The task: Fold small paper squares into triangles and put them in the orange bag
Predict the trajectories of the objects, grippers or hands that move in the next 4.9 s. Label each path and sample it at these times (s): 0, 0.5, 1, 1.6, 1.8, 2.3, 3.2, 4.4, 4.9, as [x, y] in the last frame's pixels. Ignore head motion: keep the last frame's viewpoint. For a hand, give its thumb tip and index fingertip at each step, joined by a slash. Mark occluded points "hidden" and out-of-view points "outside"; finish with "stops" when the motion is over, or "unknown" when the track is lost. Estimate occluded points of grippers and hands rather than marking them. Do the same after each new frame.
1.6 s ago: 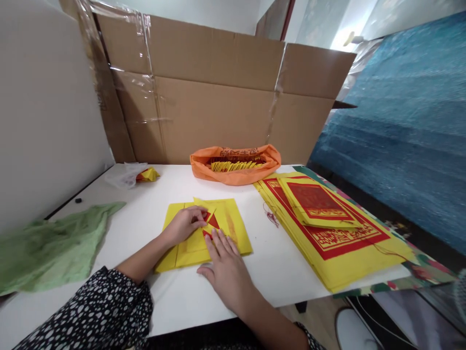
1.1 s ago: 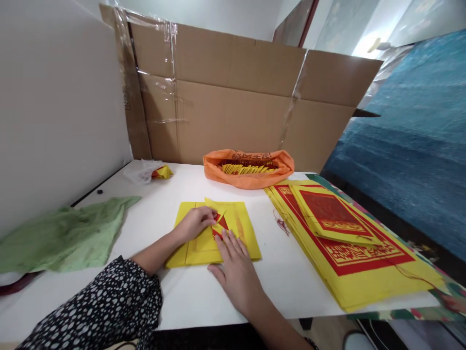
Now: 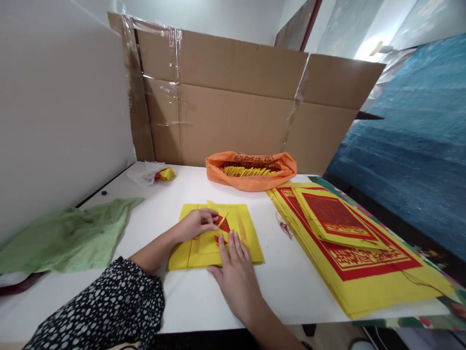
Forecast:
left hand: [219, 227]/[212, 229] [221, 227]/[213, 228] [220, 226]/[212, 227] [221, 231]/[221, 230] [217, 226]/[220, 213] [213, 227]/[208, 194] [215, 218]/[221, 217] [217, 225]/[214, 229] [218, 224]/[212, 229]
right hand: [208, 266]/[220, 237] [209, 267]/[215, 239] [209, 267]/[216, 241] [206, 268]/[216, 240] [211, 270]/[216, 242] [212, 220]/[212, 199] [229, 218]/[226, 220] [213, 262]/[212, 239] [204, 271]/[213, 238]

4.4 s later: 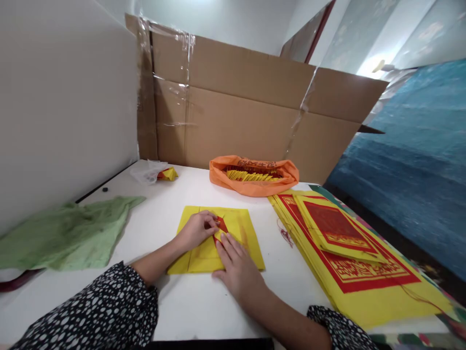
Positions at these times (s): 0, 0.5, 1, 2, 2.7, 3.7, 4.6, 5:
folded yellow and red paper: [220, 228] [221, 229] [222, 229] [219, 215] [219, 217] [216, 219] [217, 213] [216, 206]
left hand: [220, 228]/[217, 232] [221, 228]/[214, 232] [220, 229]/[215, 233] [217, 212]/[218, 214] [223, 217]/[222, 213] [211, 206]/[214, 203] [217, 211]/[214, 196] [210, 203]/[206, 193]
right hand: [214, 267]/[214, 243] [205, 275]/[215, 241] [206, 274]/[215, 243] [219, 230]/[221, 221] [221, 223]/[225, 220] [216, 224]/[221, 226] [222, 220]/[228, 216] [226, 206]/[221, 198]

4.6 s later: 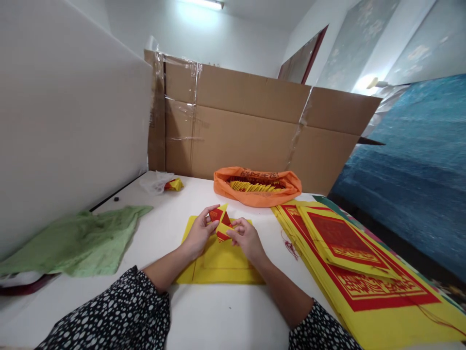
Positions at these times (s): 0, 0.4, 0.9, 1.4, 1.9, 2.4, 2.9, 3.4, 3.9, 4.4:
folded yellow and red paper: [222, 223] [221, 215] [230, 184] hidden hidden hidden hidden hidden hidden hidden
thin red string: [194, 270] [194, 270] [194, 270] [194, 270] [194, 270] [202, 255] [197, 231] [153, 219] [153, 225] [153, 225]
left hand: [223, 220]/[219, 206] [216, 213]/[212, 202] [214, 232]/[220, 227] [214, 236]/[221, 230] [226, 290]/[234, 253] [206, 233]/[203, 227] [202, 221]/[202, 215] [152, 203]/[153, 198] [189, 248]/[191, 245] [202, 272]/[212, 259]
right hand: [227, 229]/[233, 226] [231, 216]/[226, 208] [226, 178]/[228, 178] [226, 182]/[229, 182] [247, 228]/[242, 223] [252, 269]/[250, 249] [249, 239]/[254, 219] [252, 240]/[254, 221] [252, 280]/[243, 259] [254, 276]/[245, 261]

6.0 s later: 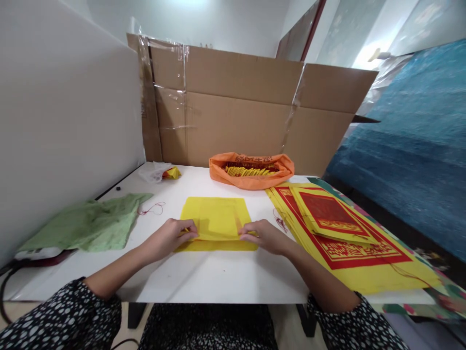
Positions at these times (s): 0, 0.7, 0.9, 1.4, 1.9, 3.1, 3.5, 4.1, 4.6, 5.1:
left hand: [197, 232]/[197, 235] [218, 226]/[221, 215] [219, 225]/[221, 213] [219, 223]/[221, 212] [219, 223]/[221, 212] [207, 237]/[217, 218] [195, 225]/[204, 217] [191, 229]/[197, 228] [193, 216]/[197, 217] [201, 232]/[207, 230]

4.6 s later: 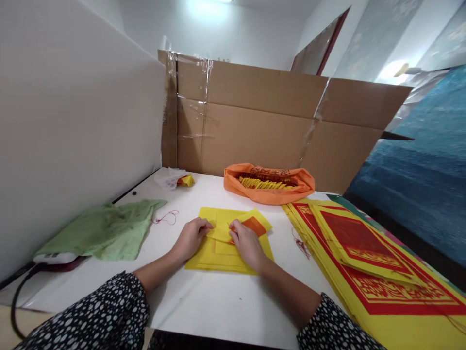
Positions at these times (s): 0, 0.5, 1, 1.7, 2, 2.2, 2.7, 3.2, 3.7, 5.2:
left hand: [208, 229]/[212, 230] [216, 248]/[222, 246] [233, 265]/[230, 242] [238, 262]/[236, 240] [237, 254]/[237, 235] [235, 255]/[237, 236] [225, 237]/[233, 227] [226, 242]/[245, 236] [214, 236]/[225, 233] [221, 241]/[228, 232]
right hand: [233, 232]/[229, 229] [230, 232]/[228, 234] [233, 234]/[229, 234] [240, 246]/[234, 242] [246, 257]/[240, 248] [239, 257]/[236, 241] [250, 249]/[248, 247] [250, 230]/[240, 220] [228, 240]/[229, 228] [236, 235]/[227, 230]

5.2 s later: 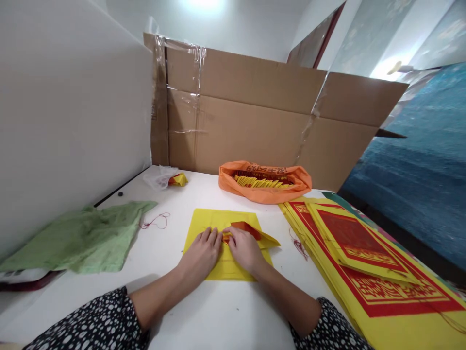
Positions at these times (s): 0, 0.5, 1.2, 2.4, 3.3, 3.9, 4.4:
yellow paper square with red print: [237, 234] [236, 235] [242, 232] [232, 236] [232, 240] [232, 240] [227, 241]
left hand: [217, 246]/[223, 235] [220, 245]/[222, 236] [236, 247]/[231, 239] [227, 234]/[229, 223] [226, 235]/[228, 238] [225, 235]/[228, 238] [222, 248]/[232, 237]
right hand: [232, 238]/[223, 233] [232, 239]/[224, 235] [260, 224]/[261, 221] [241, 232]/[235, 226] [240, 248]/[235, 236] [239, 248]/[234, 236] [233, 285]/[228, 247]

